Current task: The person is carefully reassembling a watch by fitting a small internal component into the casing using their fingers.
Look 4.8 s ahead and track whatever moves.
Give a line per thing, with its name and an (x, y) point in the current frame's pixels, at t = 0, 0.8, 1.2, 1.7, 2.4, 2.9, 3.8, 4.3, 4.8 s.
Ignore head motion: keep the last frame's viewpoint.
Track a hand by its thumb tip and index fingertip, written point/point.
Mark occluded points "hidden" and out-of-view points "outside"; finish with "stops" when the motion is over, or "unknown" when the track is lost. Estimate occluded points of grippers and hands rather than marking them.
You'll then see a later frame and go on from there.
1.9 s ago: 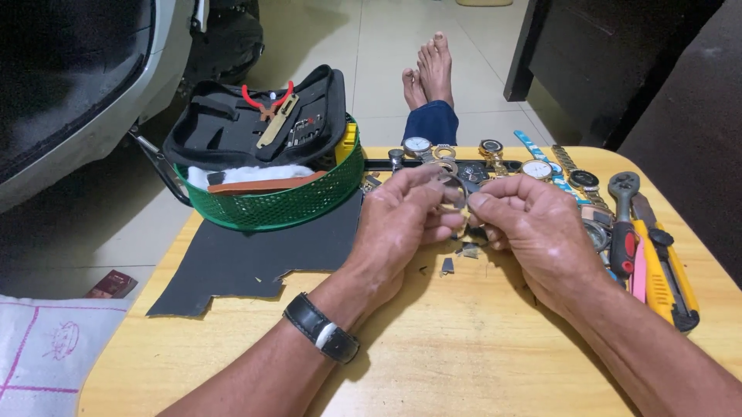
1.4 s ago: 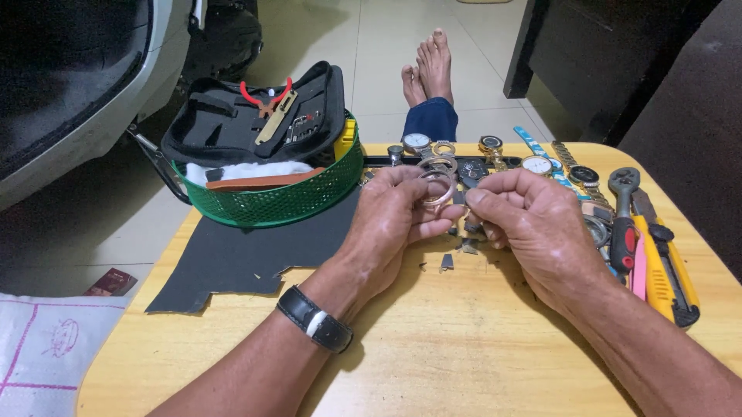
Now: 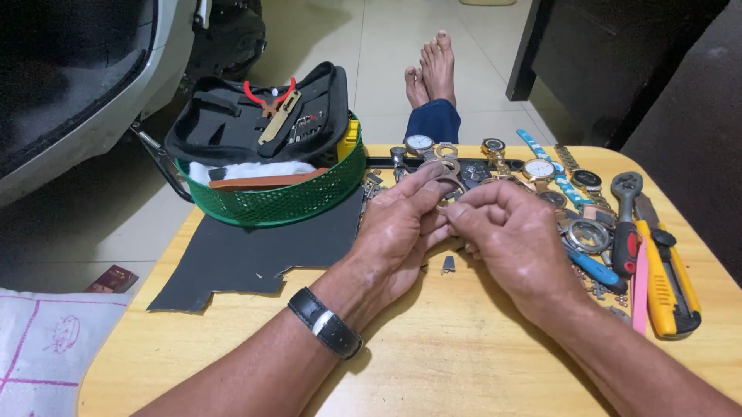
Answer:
rose-gold watch case ring: (448, 192) (448, 199) (442, 198) (447, 199) (450, 199) (457, 201) (474, 196) (475, 198) (468, 194)
small dark sandpaper piece: (443, 205) (455, 209) hidden hidden (461, 195) hidden hidden hidden hidden
left hand: (440, 186)/(443, 163) (429, 186)/(442, 168) (425, 185)/(441, 170) (431, 184)/(441, 184) (430, 190)/(442, 190) (438, 192)/(453, 181) (465, 200)/(478, 186) (458, 197)/(472, 190) (462, 195)/(472, 199)
right hand: (457, 218)/(455, 206) (467, 209)/(468, 201) (456, 214)/(455, 204) (471, 200)/(469, 189) (478, 198)/(476, 186) (485, 192)/(476, 188) (502, 182)/(488, 171) (499, 185)/(490, 173) (493, 189)/(484, 174)

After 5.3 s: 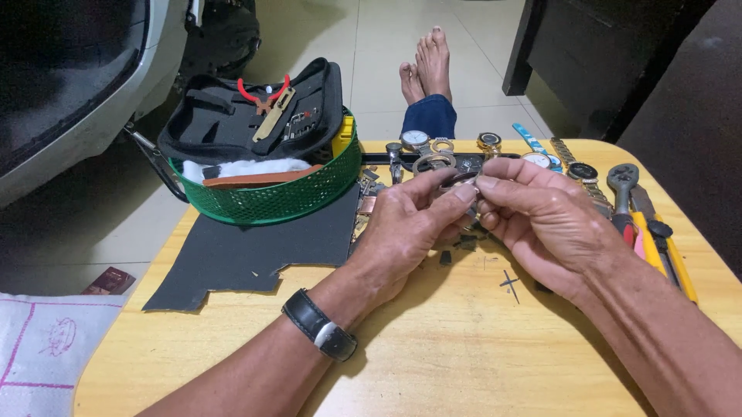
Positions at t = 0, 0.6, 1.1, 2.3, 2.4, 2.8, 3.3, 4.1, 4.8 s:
small dark sandpaper piece: hidden hidden (484, 171) (480, 177) (487, 174) (473, 184) (464, 181) (460, 187) (467, 183)
left hand: (468, 197)/(472, 175) (470, 199)/(473, 179) (465, 191)/(465, 172) (438, 185)/(433, 171) (440, 186)/(448, 172) (444, 191)/(450, 174) (431, 181)/(442, 180) (435, 182)/(440, 176) (441, 182)/(443, 169)
right hand: (489, 183)/(484, 166) (489, 184)/(480, 167) (496, 172)/(497, 156) (490, 187)/(490, 170) (497, 178)/(498, 168) (484, 191)/(486, 182) (473, 189)/(478, 179) (472, 191)/(475, 183) (480, 184)/(482, 174)

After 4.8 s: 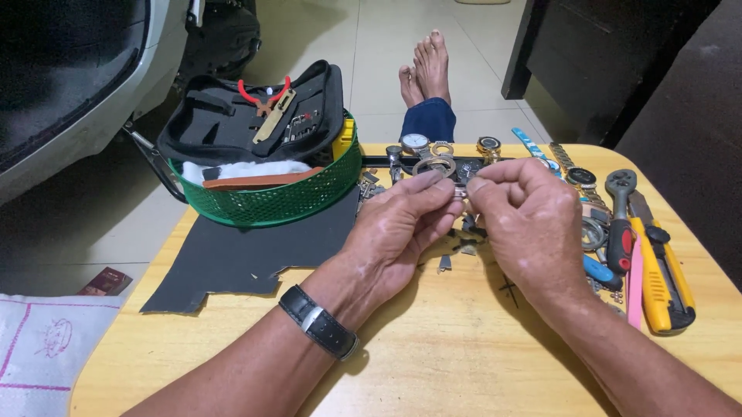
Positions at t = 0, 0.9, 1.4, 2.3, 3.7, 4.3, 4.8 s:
rose-gold watch case ring: (457, 191) (455, 198) (453, 198) (451, 197) (452, 196) (443, 185) (449, 194)
small dark sandpaper piece: (467, 185) (458, 191) (458, 190) (458, 200) (459, 195) (466, 182) (468, 180)
left hand: (441, 185)/(443, 172) (444, 190)/(445, 179) (438, 184)/(444, 174) (438, 192)/(446, 187) (439, 189)/(445, 182) (420, 177)/(432, 169) (437, 187)/(445, 176)
right hand: (479, 187)/(482, 176) (471, 197)/(467, 193) (470, 194)/(468, 190) (469, 199)/(464, 195) (470, 199)/(467, 198) (478, 190)/(475, 175) (466, 196)/(461, 194)

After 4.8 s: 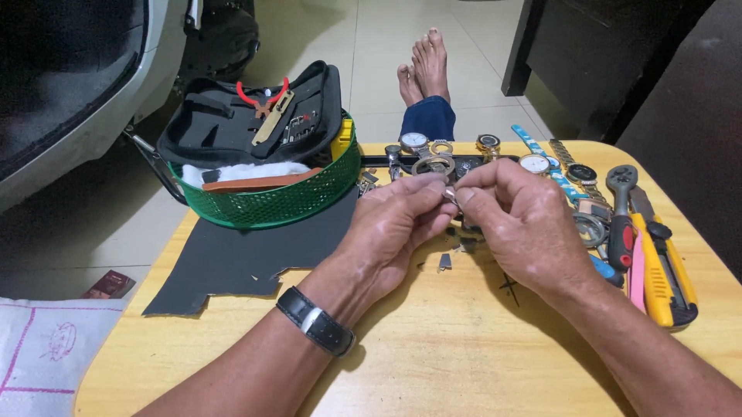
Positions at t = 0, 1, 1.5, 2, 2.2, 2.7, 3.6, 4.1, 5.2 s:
rose-gold watch case ring: (449, 195) (464, 214) (457, 219) (452, 221) (455, 220) (450, 220) (444, 198) (448, 203) (444, 195)
small dark sandpaper piece: (466, 180) (469, 176) (464, 184) (460, 193) (466, 189) (462, 195) (456, 205) (456, 209) (456, 201)
left hand: (436, 187)/(444, 177) (458, 188)/(465, 185) (460, 192)/(459, 190) (453, 192)/(446, 195) (459, 195)/(455, 197) (456, 198)/(459, 202) (433, 187)/(443, 180) (437, 195)/(444, 181) (435, 186)/(441, 169)
right hand: (465, 196)/(461, 194) (483, 179)/(474, 172) (471, 205)/(463, 183) (469, 211)/(457, 188) (469, 203)/(463, 184) (468, 215)/(463, 196) (469, 211)/(468, 214) (465, 208)/(465, 213) (470, 215)/(468, 219)

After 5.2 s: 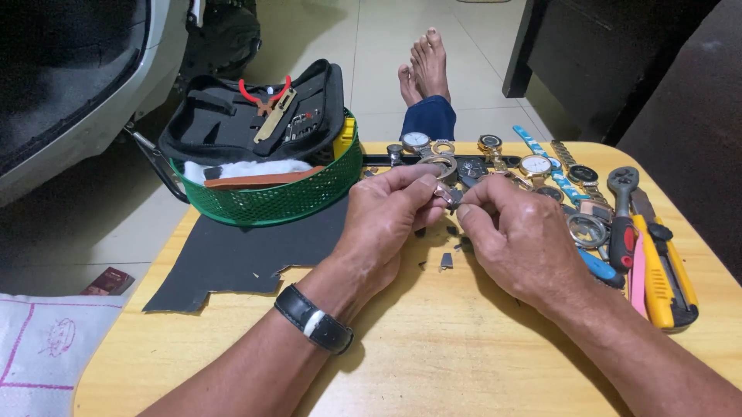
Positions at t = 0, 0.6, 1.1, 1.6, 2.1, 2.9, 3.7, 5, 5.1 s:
rose-gold watch case ring: (443, 192) (451, 182) (452, 183) (457, 186) (454, 184) (453, 187) (453, 178) (462, 174) (462, 174)
small dark sandpaper piece: (454, 198) (475, 191) (463, 181) (466, 181) (461, 181) (456, 187) (466, 182) hidden hidden
left hand: (434, 182)/(440, 166) (426, 178)/(431, 164) (434, 182)/(437, 171) (437, 183)/(439, 171) (437, 182)/(442, 169) (439, 181)/(439, 169) (433, 171)/(442, 164) (461, 191)/(464, 192) (460, 188)/(466, 193)
right hand: (468, 212)/(467, 217) (483, 196)/(489, 192) (471, 195)/(474, 177) (474, 189)/(476, 180) (469, 189)/(466, 180) (469, 196)/(460, 186) (477, 191)/(470, 180) (484, 177)/(477, 162) (481, 179)/(474, 162)

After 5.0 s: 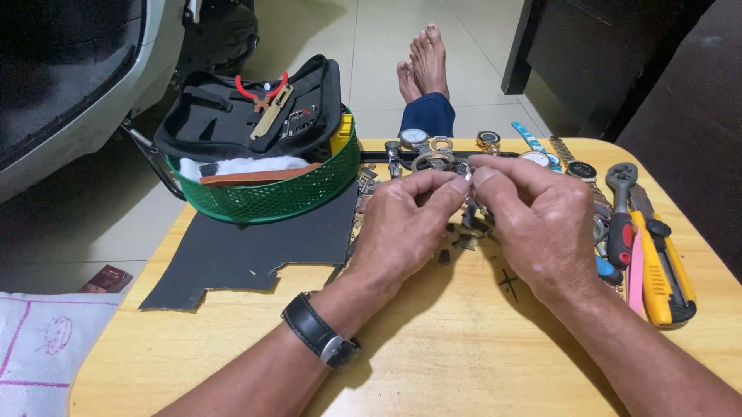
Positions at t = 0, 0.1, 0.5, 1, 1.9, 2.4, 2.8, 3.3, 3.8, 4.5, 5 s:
rose-gold watch case ring: (463, 171) (463, 171) (461, 164) (459, 186) (457, 200) (453, 196) (451, 198) (457, 208) (462, 209) (469, 203) (468, 192)
small dark sandpaper piece: hidden hidden (469, 172) (464, 176) (464, 191) (458, 195) (458, 207) (463, 214) (468, 206) (474, 195) (484, 182)
left hand: (462, 189)/(464, 190) (461, 186)/(467, 191) (455, 179)/(456, 181) (450, 187)/(459, 211) (446, 194)/(456, 217) (443, 207)/(442, 236) (441, 204)/(442, 228) (443, 212)/(438, 237) (452, 199)/(451, 223) (459, 212)/(472, 215) (460, 196)/(477, 193)
right hand: (486, 175)/(478, 159) (482, 176)/(475, 159) (479, 180)/(478, 170) (476, 188)/(477, 176) (481, 194)/(476, 188) (476, 210)/(469, 214) (473, 210)/(467, 212) (474, 221)/(471, 217) (474, 207)/(471, 203) (486, 201)/(481, 192) (497, 183)/(488, 167)

